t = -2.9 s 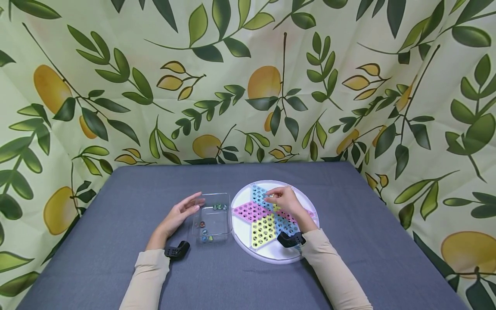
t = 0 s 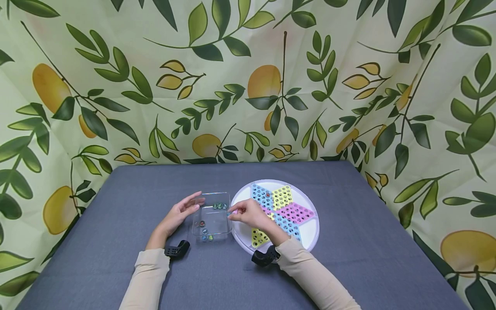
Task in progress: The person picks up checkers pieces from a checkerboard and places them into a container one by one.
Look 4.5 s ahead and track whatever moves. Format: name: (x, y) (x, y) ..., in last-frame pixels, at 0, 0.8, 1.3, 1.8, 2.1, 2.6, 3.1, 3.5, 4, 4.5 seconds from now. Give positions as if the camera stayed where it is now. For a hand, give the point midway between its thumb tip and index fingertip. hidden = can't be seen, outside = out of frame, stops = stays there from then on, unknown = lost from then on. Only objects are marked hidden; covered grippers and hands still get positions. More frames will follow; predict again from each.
blue glass marble: (229, 214) (207, 227) stops
right hand: (229, 218) (228, 221) (236, 215) (248, 206) (253, 203) (260, 198) (268, 194) stops

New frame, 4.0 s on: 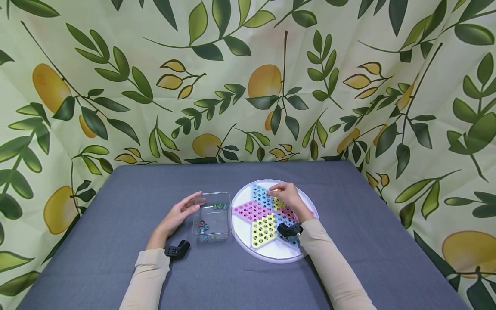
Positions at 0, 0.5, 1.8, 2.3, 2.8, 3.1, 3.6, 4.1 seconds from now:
right hand: (272, 193) (270, 195) (270, 196) (270, 196) (268, 194) (267, 194) (265, 194) (261, 194)

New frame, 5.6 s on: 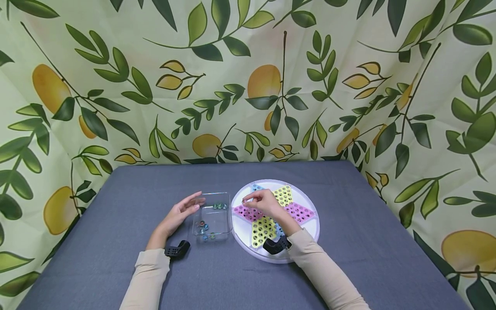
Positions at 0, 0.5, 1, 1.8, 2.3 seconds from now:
red-orange glass marble: (243, 201) (239, 205) (233, 210) (228, 214) hidden
right hand: (246, 204) (241, 208) (235, 213) (228, 218) (227, 219)

